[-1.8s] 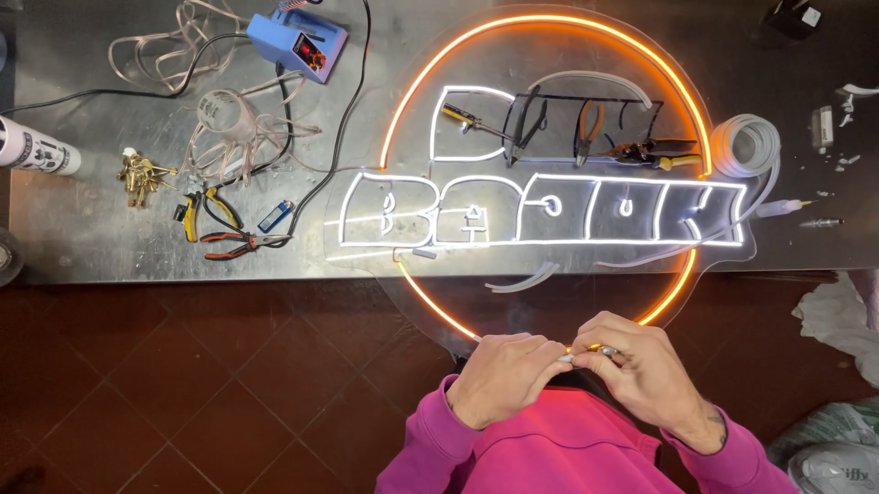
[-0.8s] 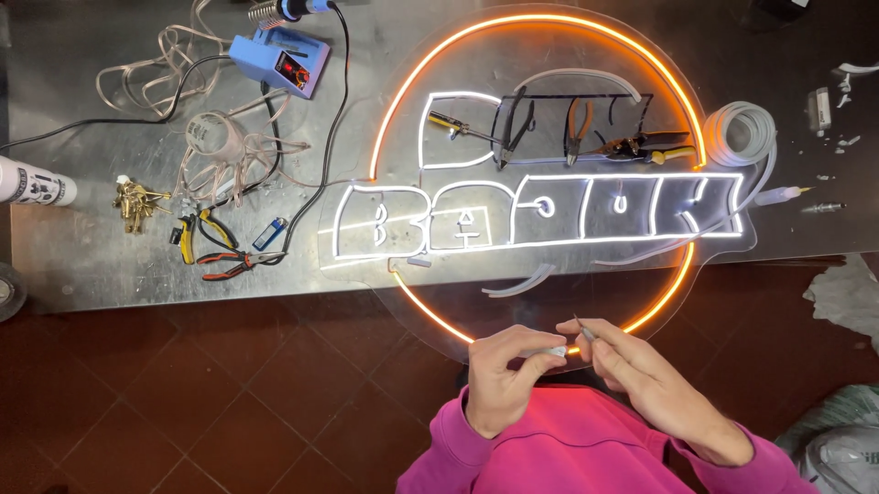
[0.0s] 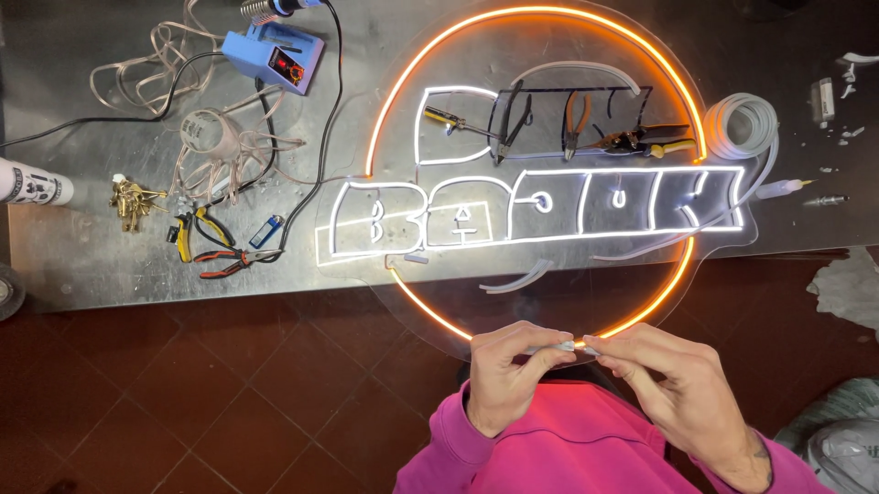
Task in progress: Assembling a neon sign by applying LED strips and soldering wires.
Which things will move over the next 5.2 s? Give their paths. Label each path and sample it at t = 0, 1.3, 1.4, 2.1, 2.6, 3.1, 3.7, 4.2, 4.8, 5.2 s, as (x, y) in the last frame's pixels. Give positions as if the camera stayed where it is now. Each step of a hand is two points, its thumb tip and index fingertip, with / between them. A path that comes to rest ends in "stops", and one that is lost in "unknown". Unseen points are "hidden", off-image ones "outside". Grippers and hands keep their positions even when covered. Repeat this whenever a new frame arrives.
short white LED strip piece: (547, 351) (558, 360) (558, 360) (534, 351) (491, 348) (499, 334) (518, 324) (517, 325) (529, 337) (532, 340)
metal craft knife: (592, 351) (600, 360) (600, 359) (609, 340) (563, 292) (549, 309) (601, 298) (596, 322) (553, 338) (555, 341)
left hand: (567, 353)/(568, 342) (583, 367)/(584, 357) (587, 366)/(584, 356) (575, 355)/(582, 339) (506, 346)/(499, 319) (491, 330)/(496, 295) (478, 334)/(472, 325) (476, 315)/(501, 302) (534, 337)/(546, 342) (539, 338)/(548, 346)
right hand: (611, 366)/(591, 346) (615, 375)/(592, 355) (614, 377)/(594, 357) (583, 359)/(589, 359) (541, 299)/(529, 286) (518, 324)/(513, 330) (565, 317)/(560, 310) (561, 331)/(556, 324) (561, 347)/(556, 344) (562, 348)/(566, 356)

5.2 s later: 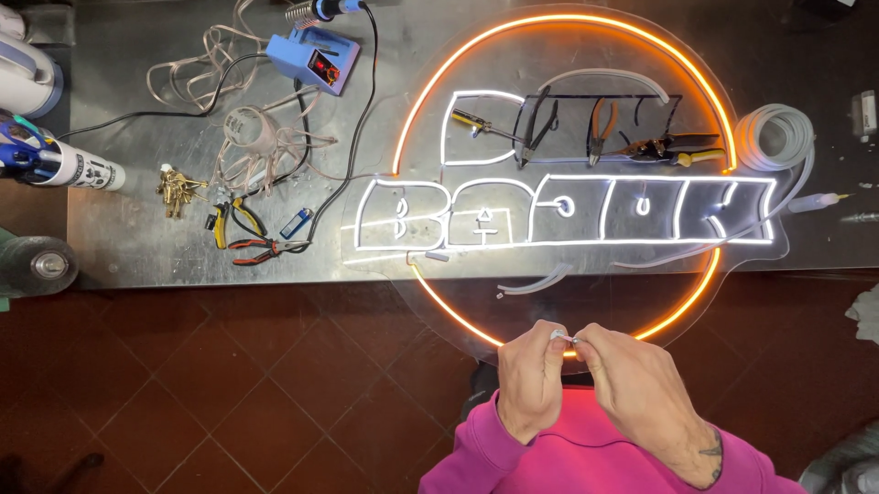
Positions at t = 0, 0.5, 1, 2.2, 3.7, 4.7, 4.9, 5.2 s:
short white LED strip piece: (554, 338) (563, 342) (557, 344) (563, 338) (571, 363) stops
metal craft knife: (577, 342) (583, 346) (590, 350) (616, 351) (611, 343) (607, 352) stops
left hand: (560, 335)/(570, 344) (571, 345)/(572, 349) (580, 347)/(577, 352) (584, 346)/(589, 342) (592, 371)/(594, 355) (589, 354)/(586, 340) (592, 354)/(589, 344) (599, 356)/(595, 350)
right hand: (584, 349)/(588, 358) (590, 356)/(598, 360) (597, 360)/(606, 363) (605, 362)/(603, 365) (598, 351)/(584, 356) (625, 368)/(606, 345) stops

